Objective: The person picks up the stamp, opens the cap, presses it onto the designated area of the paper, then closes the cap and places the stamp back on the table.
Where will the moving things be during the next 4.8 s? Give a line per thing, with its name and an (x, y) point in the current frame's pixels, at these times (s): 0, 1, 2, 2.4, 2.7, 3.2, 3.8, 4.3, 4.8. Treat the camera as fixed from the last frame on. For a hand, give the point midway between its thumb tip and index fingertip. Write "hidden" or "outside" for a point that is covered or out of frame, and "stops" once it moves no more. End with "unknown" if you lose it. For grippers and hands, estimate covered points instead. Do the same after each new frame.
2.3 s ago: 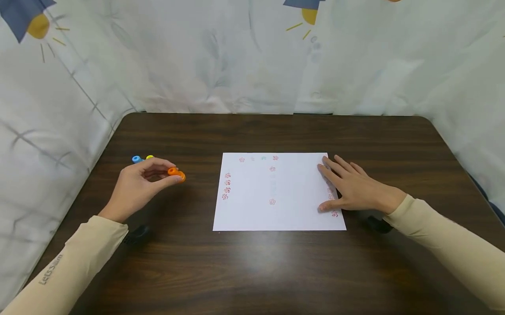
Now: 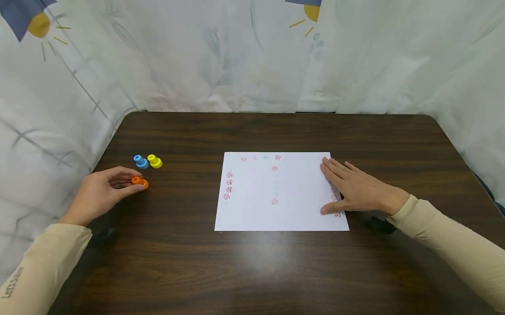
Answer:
yellow stamp: (155, 161) (155, 161) (155, 161) (155, 161) (158, 161) (161, 165) (162, 167) stops
yellow stamp cap: (157, 164) (157, 164) (157, 164) (157, 164) (160, 165) (163, 169) (165, 170) stops
left hand: (129, 184) (124, 177) (130, 161) (140, 160) (143, 161) (146, 161) (150, 164) stops

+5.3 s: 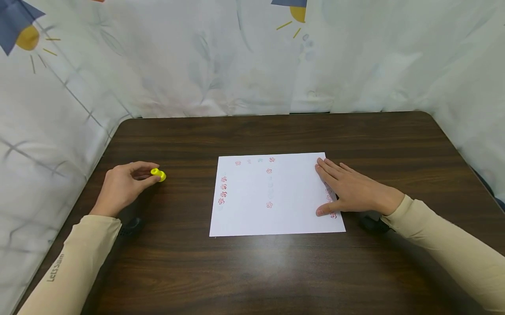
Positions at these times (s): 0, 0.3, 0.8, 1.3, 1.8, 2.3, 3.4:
yellow stamp: (158, 174) (158, 174) (160, 175) (160, 176) (160, 174) (164, 170) (190, 141)
yellow stamp cap: (162, 177) (163, 177) (165, 178) (164, 179) (165, 178) (169, 172) (198, 144)
left hand: (147, 173) (148, 174) (150, 175) (150, 177) (150, 176) (153, 171) (180, 140)

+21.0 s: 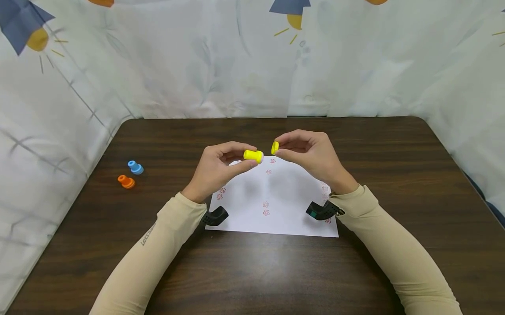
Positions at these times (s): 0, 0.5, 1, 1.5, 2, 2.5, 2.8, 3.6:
yellow stamp cap: (275, 148) (269, 155) (267, 157) (267, 159) stops
right hand: (269, 149) (264, 155) (261, 159) (260, 160) stops

